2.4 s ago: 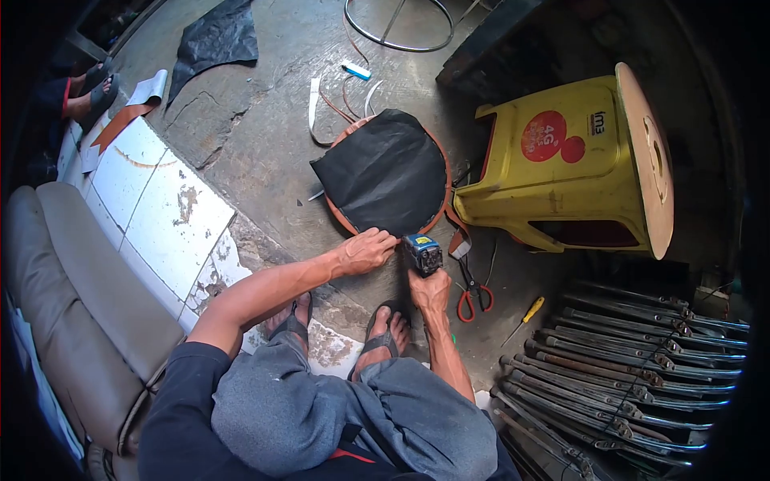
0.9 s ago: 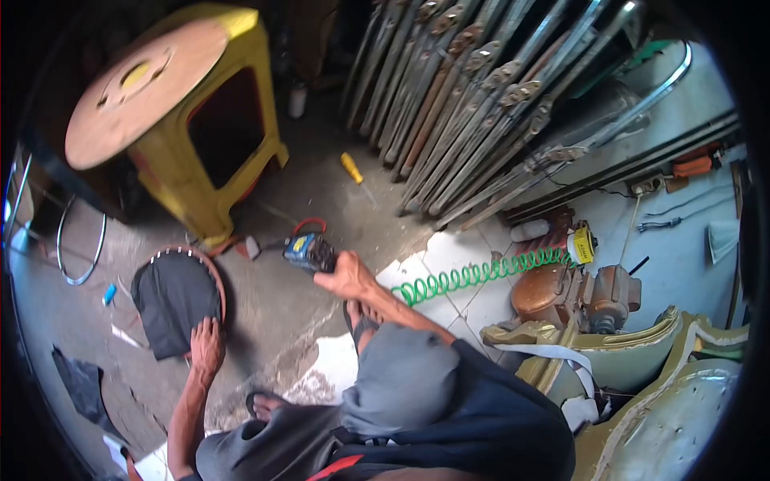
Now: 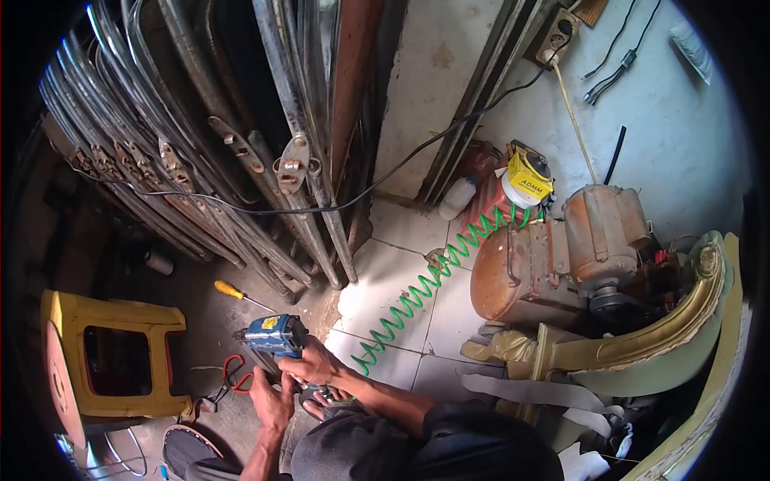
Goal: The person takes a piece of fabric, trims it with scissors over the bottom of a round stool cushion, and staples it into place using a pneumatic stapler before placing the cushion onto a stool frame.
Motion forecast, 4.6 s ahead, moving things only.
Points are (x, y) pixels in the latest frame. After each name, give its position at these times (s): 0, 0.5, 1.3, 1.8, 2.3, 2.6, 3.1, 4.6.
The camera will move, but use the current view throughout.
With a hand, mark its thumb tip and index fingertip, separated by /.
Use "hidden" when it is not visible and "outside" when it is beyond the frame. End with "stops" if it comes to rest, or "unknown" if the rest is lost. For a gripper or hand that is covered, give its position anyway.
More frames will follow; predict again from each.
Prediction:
blue pneumatic stapler: (276, 338) (314, 325) (223, 393) (221, 415) (208, 428) (209, 432) (206, 441) (212, 380)
strip of staples: hidden hidden hidden (469, 446) (467, 451) (468, 450) (284, 447) hidden
left hand: (285, 372)/(271, 370) (297, 409)/(297, 408) (224, 450)/(217, 452) (232, 465)/(231, 468) (230, 472)/(228, 476) (231, 476)/(229, 480) outside/(229, 480) (164, 454)/(163, 458)
right hand: (281, 362)/(279, 361) (313, 326)/(304, 322) (425, 427)/(431, 420) (458, 459)/(474, 452) (451, 467)/(466, 458) (457, 463)/(468, 455) (281, 452)/(294, 437) (227, 391)/(223, 376)

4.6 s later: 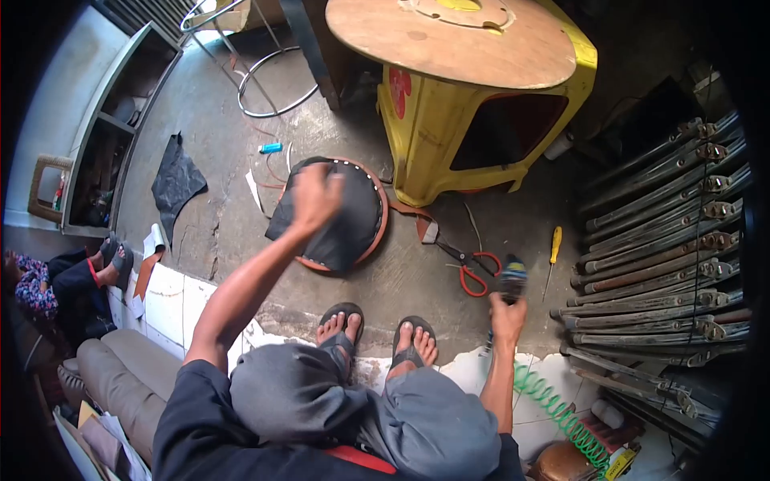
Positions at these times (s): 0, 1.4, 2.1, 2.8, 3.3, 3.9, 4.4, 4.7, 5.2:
round cushion with black fabric and brown rim: (333, 219) (374, 270) (375, 272) (374, 272) (376, 265) (367, 267) (363, 266) stops
blue pneumatic stapler: (513, 281) (506, 310) (506, 310) (506, 310) (506, 310) (506, 310) (504, 291) (445, 282) (437, 277)
left hand: (340, 180)/(326, 173) (345, 324)/(333, 331) (422, 267)/(431, 261) (423, 271)/(429, 267) (420, 277)/(431, 261) (396, 302)/(417, 290) stops
right hand: (496, 296)/(505, 282) (433, 260)/(443, 252) (423, 287)/(433, 280) (430, 278)/(433, 279) (428, 276)/(435, 276) (436, 306)/(443, 300) (493, 305)/(507, 296) (453, 290)/(450, 270) (444, 287)/(444, 271)

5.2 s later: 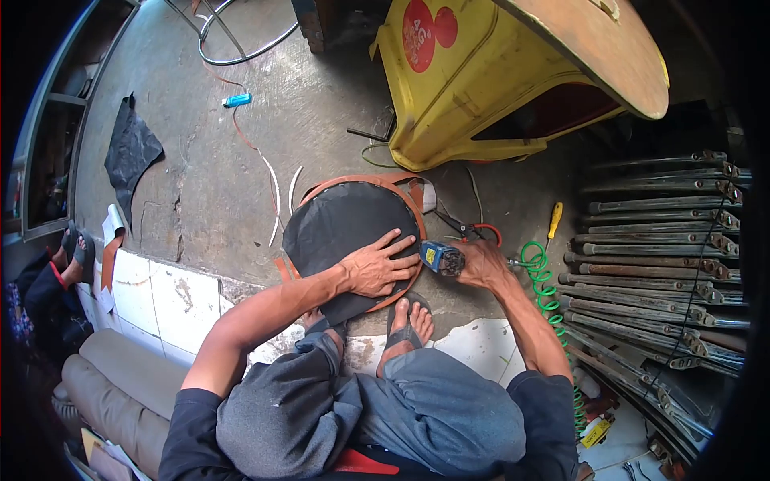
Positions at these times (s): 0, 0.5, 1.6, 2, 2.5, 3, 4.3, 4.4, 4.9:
blue pneumatic stapler: (442, 257) (442, 266) (438, 282) (444, 293) (463, 303) (460, 304) (430, 294) (430, 293) (469, 290)
left hand: (394, 286)/(416, 267) (392, 287)/(414, 268) (388, 290)/(413, 277) (390, 289)/(407, 284) (403, 285)/(401, 286) (400, 282)/(404, 281) (386, 303)/(400, 287) (386, 304)/(400, 287) (371, 250)/(376, 225)
right hand: (449, 268)/(449, 249) (447, 275)/(446, 258) (440, 295)/(445, 277) (441, 306)/(448, 292) (456, 318)/(465, 317) (451, 319)/(460, 317) (429, 305)/(436, 289) (429, 306)/(436, 290) (471, 307)/(480, 286)

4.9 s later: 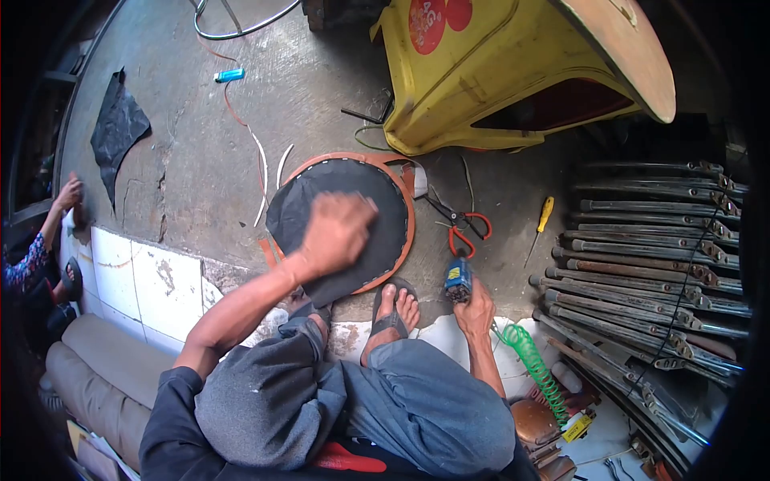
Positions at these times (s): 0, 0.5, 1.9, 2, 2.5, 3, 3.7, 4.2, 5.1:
round cushion with black fabric and brown rim: (340, 225) (338, 223) (344, 207) (343, 207) (348, 211) (348, 210) (341, 200) stops
blue pneumatic stapler: (458, 279) (485, 287) (485, 287) (485, 287) (485, 287) (485, 287) (481, 277) (382, 281) (431, 284)
left hand: (361, 234)/(367, 207) (288, 178)/(280, 167) (330, 280)/(340, 265) (329, 280)/(339, 266) (324, 290)/(337, 280) (330, 285)/(349, 267) (356, 274)/(368, 252) (356, 277)/(365, 258) (337, 226)/(337, 211)
right hand: (459, 296)/(469, 276) (393, 267)/(401, 238) (346, 280)/(348, 263) (348, 277)/(350, 265) (353, 285)/(351, 279) (359, 283)/(354, 275) (473, 298)/(494, 276) (386, 300)/(391, 277) (423, 305)/(432, 287)

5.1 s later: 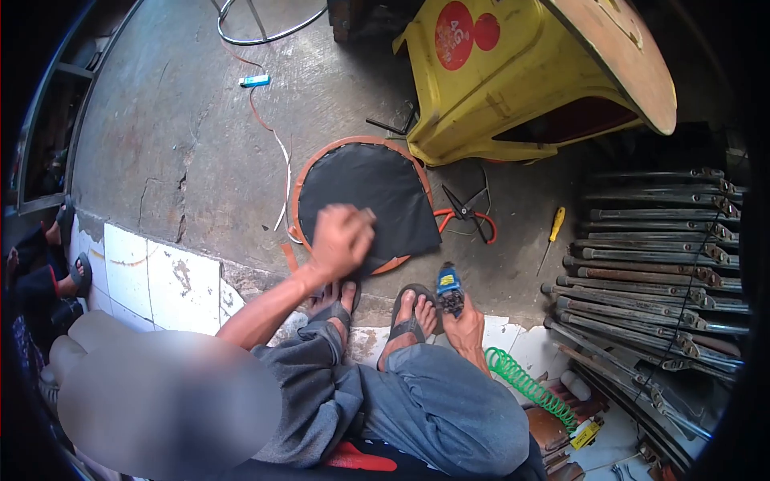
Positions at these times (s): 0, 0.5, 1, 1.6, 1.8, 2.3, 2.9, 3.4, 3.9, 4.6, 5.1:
round cushion with black fabric and brown rim: (365, 204) (379, 243) (395, 287) (395, 287) (397, 288) (393, 287) (390, 286) (391, 287) (389, 281) (387, 284) (380, 270)
blue pneumatic stapler: (450, 290) (484, 307) stops
left hand: (364, 231)/(365, 216) (319, 215)/(307, 221) (409, 264)/(423, 250) (428, 258)/(426, 255) (435, 258)/(437, 254) (427, 260)/(430, 254) (428, 255)/(430, 250) (432, 255)/(433, 244) (405, 216)/(407, 209) (415, 233)/(414, 229) (437, 249)/(437, 239)
right hand: (443, 310)/(451, 293) (427, 275)/(448, 256) (434, 279)/(452, 263) (435, 274)/(445, 261) (436, 273)/(441, 264) (435, 273)/(441, 270) (435, 269)/(437, 268) (439, 264)/(441, 264) (432, 264)/(435, 262) (432, 252)/(434, 255) (436, 274)/(438, 279)

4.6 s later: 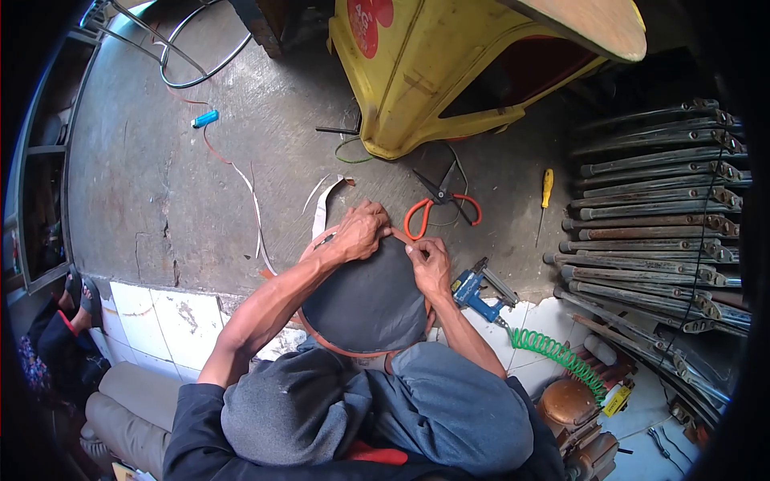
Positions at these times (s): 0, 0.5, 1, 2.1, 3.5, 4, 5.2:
round cushion with black fabric and brown rim: (366, 292) (356, 279) (356, 279) (364, 256) stops
blue pneumatic stapler: (481, 292) (481, 292) (481, 292) (473, 286) (450, 285) (445, 298) (436, 321)
left hand: (388, 233)/(386, 229) (413, 245)/(412, 234) (415, 251)/(414, 240) (396, 327)/(421, 284) (398, 324)/(419, 290) (395, 324)/(416, 297) (383, 322)/(410, 308)
right hand: (409, 248)/(414, 251) (420, 270)/(424, 274) (419, 273)/(422, 275) (471, 307)/(482, 285) (455, 299)/(455, 280) (448, 313)/(450, 295) (432, 335)/(439, 320)

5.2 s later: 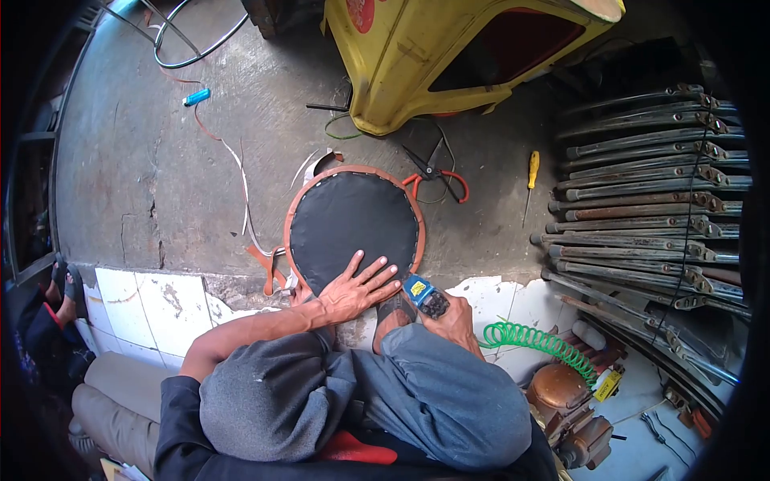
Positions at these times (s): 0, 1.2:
blue pneumatic stapler: (425, 296) (448, 286)
left hand: (372, 297)/(399, 283) (400, 303)/(416, 278)
right hand: (421, 309)/(428, 295) (438, 301)/(447, 296)

